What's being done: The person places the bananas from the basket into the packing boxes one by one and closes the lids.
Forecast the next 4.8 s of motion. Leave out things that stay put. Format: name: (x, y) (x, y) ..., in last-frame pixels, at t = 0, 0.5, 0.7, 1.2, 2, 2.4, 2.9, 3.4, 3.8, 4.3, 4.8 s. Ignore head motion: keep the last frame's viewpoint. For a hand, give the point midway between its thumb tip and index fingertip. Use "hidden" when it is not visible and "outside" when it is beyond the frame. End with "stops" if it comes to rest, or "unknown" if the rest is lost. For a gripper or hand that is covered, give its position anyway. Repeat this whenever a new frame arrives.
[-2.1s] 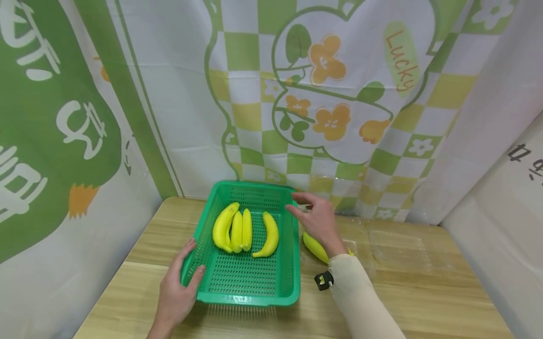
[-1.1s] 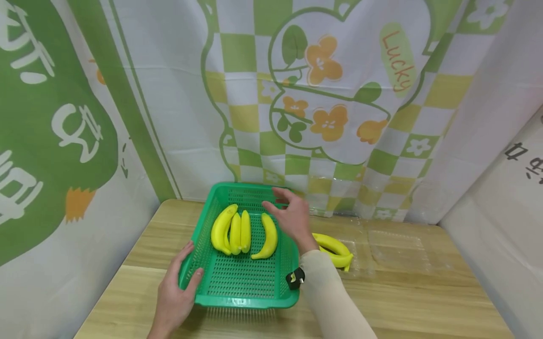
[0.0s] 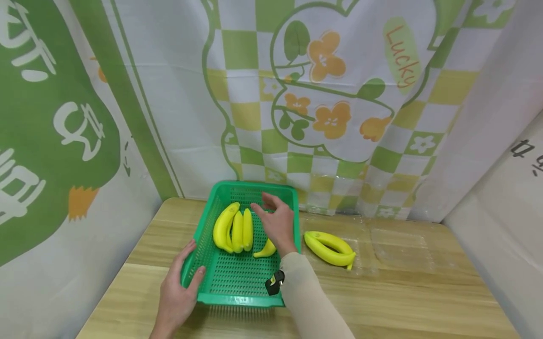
single yellow banana: (268, 249) (268, 249) (268, 249) (268, 249) (267, 238) (265, 235) (259, 227) (255, 227) (257, 221) (256, 215) (255, 214)
right hand: (250, 198) (245, 199) (247, 201) (253, 202) (257, 213) (257, 219) (255, 226) (256, 225) (255, 217) (251, 210) (246, 208)

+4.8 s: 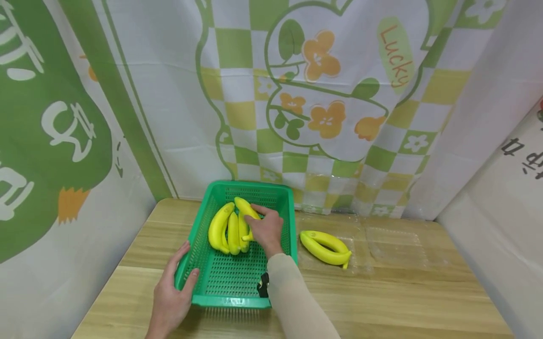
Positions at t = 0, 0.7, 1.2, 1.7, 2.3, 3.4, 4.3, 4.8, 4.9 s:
single yellow banana: (250, 214) (249, 214) (252, 211) (264, 202) (276, 201) (299, 202) (321, 211) (327, 215) (328, 216)
right hand: (241, 208) (239, 208) (242, 205) (253, 196) (265, 194) (289, 197) (308, 206) (315, 210) (316, 211)

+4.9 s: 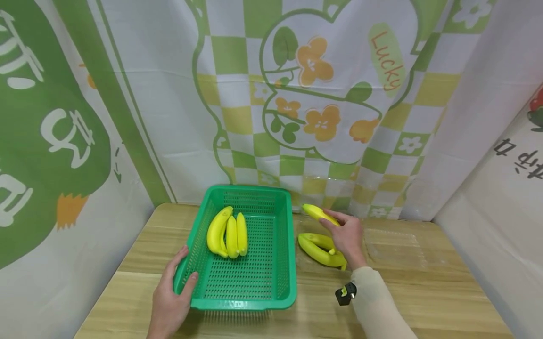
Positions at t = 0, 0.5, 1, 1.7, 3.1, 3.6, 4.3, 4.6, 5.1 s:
single yellow banana: (325, 218) (324, 227) (325, 234) (317, 234) (321, 230) stops
right hand: (313, 213) (312, 221) (310, 229) (311, 231) (303, 214) (302, 209) (332, 200) (345, 194) (359, 189)

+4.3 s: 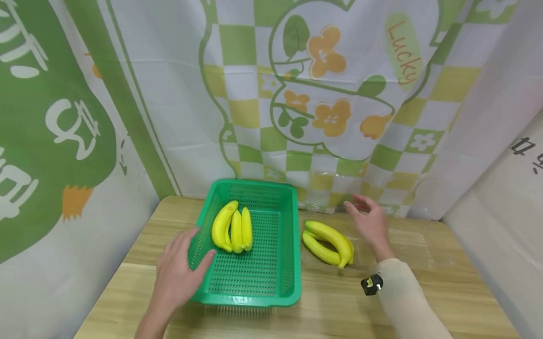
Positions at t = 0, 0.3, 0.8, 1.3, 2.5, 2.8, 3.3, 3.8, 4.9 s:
clear plastic box lid: (336, 190) (336, 190) (336, 190) (340, 191) (348, 224) (348, 238) (343, 241) stops
left hand: (204, 235) (243, 207) (287, 169) (304, 164) (323, 227) (333, 227) (329, 258) (322, 259) (316, 260)
right hand: (339, 198) (353, 192) (367, 187) (370, 185) (378, 222) (380, 233) (363, 256) stops

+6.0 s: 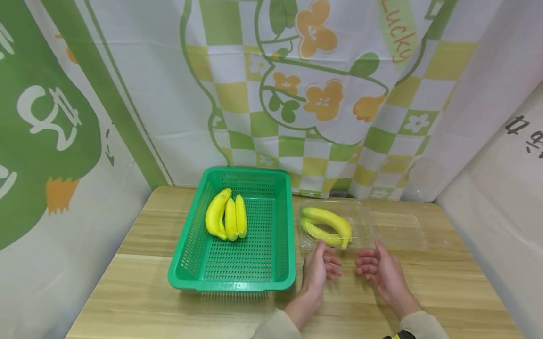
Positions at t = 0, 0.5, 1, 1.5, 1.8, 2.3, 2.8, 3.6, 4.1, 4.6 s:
left hand: (321, 243) (323, 228) (293, 217) (221, 215) (196, 221) (189, 224) stops
right hand: (357, 243) (358, 231) (359, 217) (351, 211) (346, 204) (325, 184) (301, 169) (254, 155) (234, 166) (228, 182)

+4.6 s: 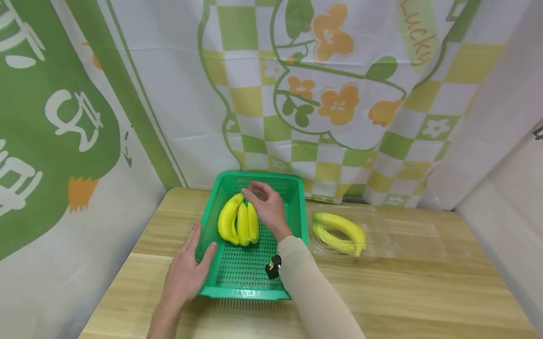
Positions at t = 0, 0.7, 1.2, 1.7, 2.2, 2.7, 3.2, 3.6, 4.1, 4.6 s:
pair of yellow bananas: (248, 223) (248, 223) (248, 223) (248, 223) (247, 224) (246, 222) (246, 223) (246, 222) (251, 206) (253, 197)
right hand: (240, 185) (241, 189) (242, 196) (243, 200) (242, 209) (242, 213) (240, 211) (240, 210) (240, 192) (242, 184)

